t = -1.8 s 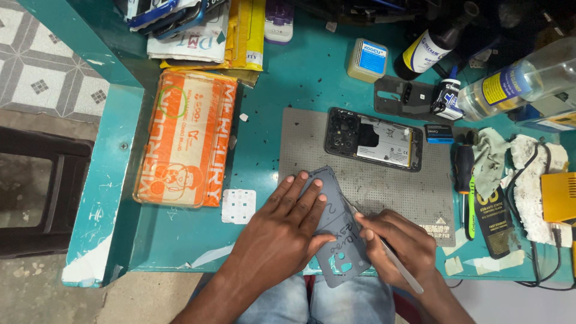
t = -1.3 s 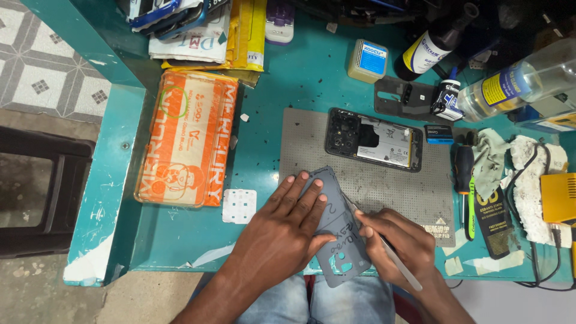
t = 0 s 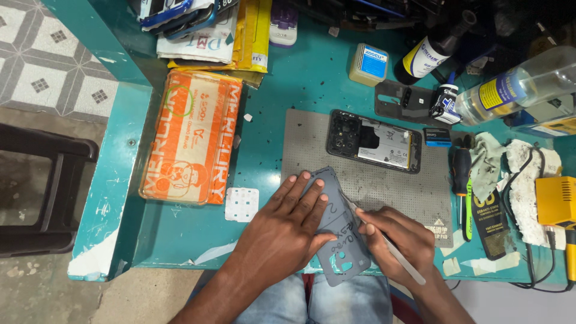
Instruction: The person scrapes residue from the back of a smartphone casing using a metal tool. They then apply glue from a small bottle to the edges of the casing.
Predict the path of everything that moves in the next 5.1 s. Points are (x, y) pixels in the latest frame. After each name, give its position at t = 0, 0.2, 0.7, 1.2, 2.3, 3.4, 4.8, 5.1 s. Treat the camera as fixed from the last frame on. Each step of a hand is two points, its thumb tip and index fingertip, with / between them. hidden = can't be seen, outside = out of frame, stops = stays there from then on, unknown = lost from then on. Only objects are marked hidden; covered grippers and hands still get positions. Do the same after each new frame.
metal scalpel: (383, 238) (382, 237) (381, 239) (373, 233) (370, 225) (374, 225) (384, 220) (379, 221)
right hand: (366, 223)/(360, 207) (366, 223)/(360, 206) (366, 224)/(360, 208) (357, 223)/(350, 202) (356, 212)/(350, 193) (358, 211)/(349, 194) (366, 211)/(358, 194) (361, 214)/(352, 198)

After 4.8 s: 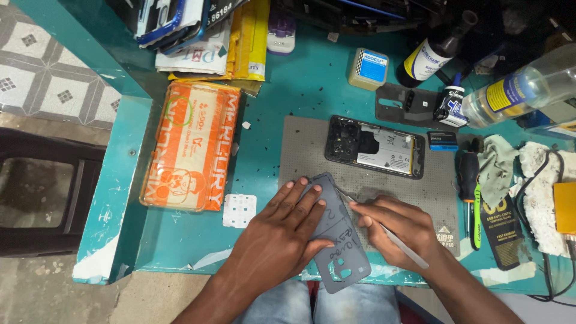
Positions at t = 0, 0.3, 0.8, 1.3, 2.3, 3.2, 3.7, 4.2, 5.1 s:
gray phone back cover: (332, 232) (332, 232) (318, 244) (318, 243) (320, 241) (309, 254) (312, 254) (327, 237) (324, 235)
metal scalpel: (383, 229) (378, 229) (376, 240) (378, 242) (401, 267) (407, 267) (363, 292) (371, 269) (371, 261)
left hand: (329, 246)/(318, 204) (329, 247)/(317, 205) (318, 227)/(314, 196) (318, 223)/(314, 197) (328, 236)/(321, 200) (316, 234)/(320, 224) (316, 228)/(316, 222) (290, 202)/(287, 200) (288, 202)/(287, 188)
right hand: (364, 219)/(355, 202) (359, 222)/(349, 206) (359, 237)/(346, 224) (363, 240)/(349, 228) (384, 259)/(375, 242) (395, 260)/(384, 243) (347, 307)/(333, 284) (358, 256)/(348, 241) (360, 251)/(353, 232)

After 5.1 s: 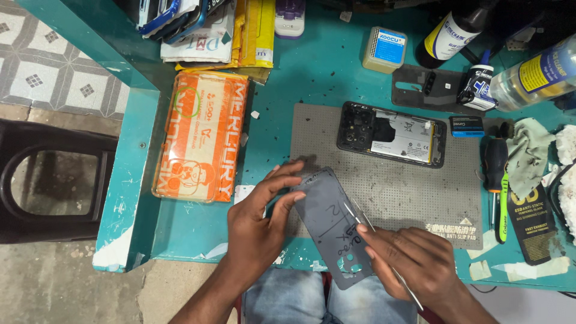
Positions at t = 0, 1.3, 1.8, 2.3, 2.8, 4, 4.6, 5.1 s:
gray phone back cover: (333, 229) (344, 234) (343, 237) (342, 238) (343, 241) stops
metal scalpel: (383, 257) (395, 243) (395, 243) (391, 240) (393, 236) (391, 224) (390, 263) (411, 271)
left hand: (297, 194)/(295, 180) (342, 241)/(329, 193) (339, 243)/(333, 197) (340, 243)/(332, 198) (340, 245)/(333, 198) (339, 245)/(334, 200) (341, 240)/(324, 193) (354, 263)/(342, 195)
right hand: (372, 245)/(365, 226) (374, 239)/(377, 212) (385, 234)/(380, 217) (383, 231)/(377, 214) (380, 227)/(374, 207) (380, 222)/(370, 202) (381, 260)/(375, 236) (400, 265)/(397, 237)

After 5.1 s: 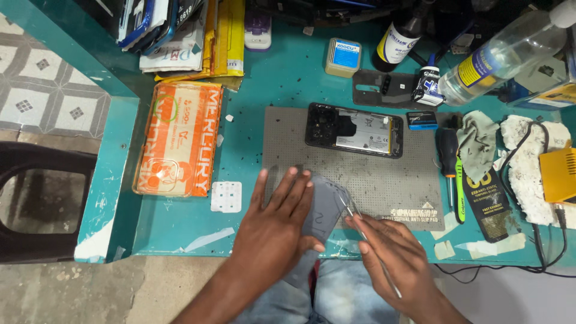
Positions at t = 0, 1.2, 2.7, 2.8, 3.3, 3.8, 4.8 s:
gray phone back cover: (311, 229) (288, 199) stops
metal scalpel: (371, 247) (375, 260) (381, 256) (379, 256) (375, 249) stops
left hand: (322, 246)/(307, 184) (320, 226)/(322, 191) stops
right hand: (362, 243)/(356, 217) (367, 250)/(366, 234) (372, 244)/(368, 227) stops

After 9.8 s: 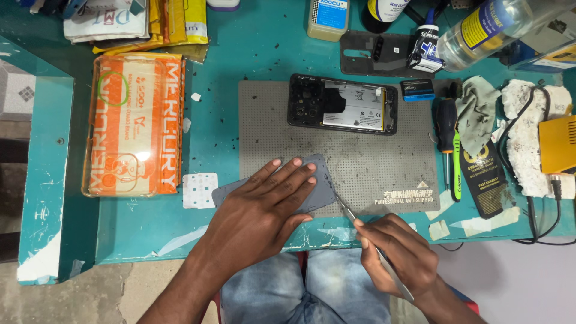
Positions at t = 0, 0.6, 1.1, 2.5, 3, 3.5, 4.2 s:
metal scalpel: (373, 248) (379, 248) (373, 243) (376, 248) (371, 238) (374, 245) (367, 238)
right hand: (365, 233)/(361, 218) (370, 233)/(366, 218) (364, 230)/(361, 215) (367, 232)/(363, 217) (363, 227)/(360, 214) (364, 231)/(361, 216) (357, 227)/(352, 210)

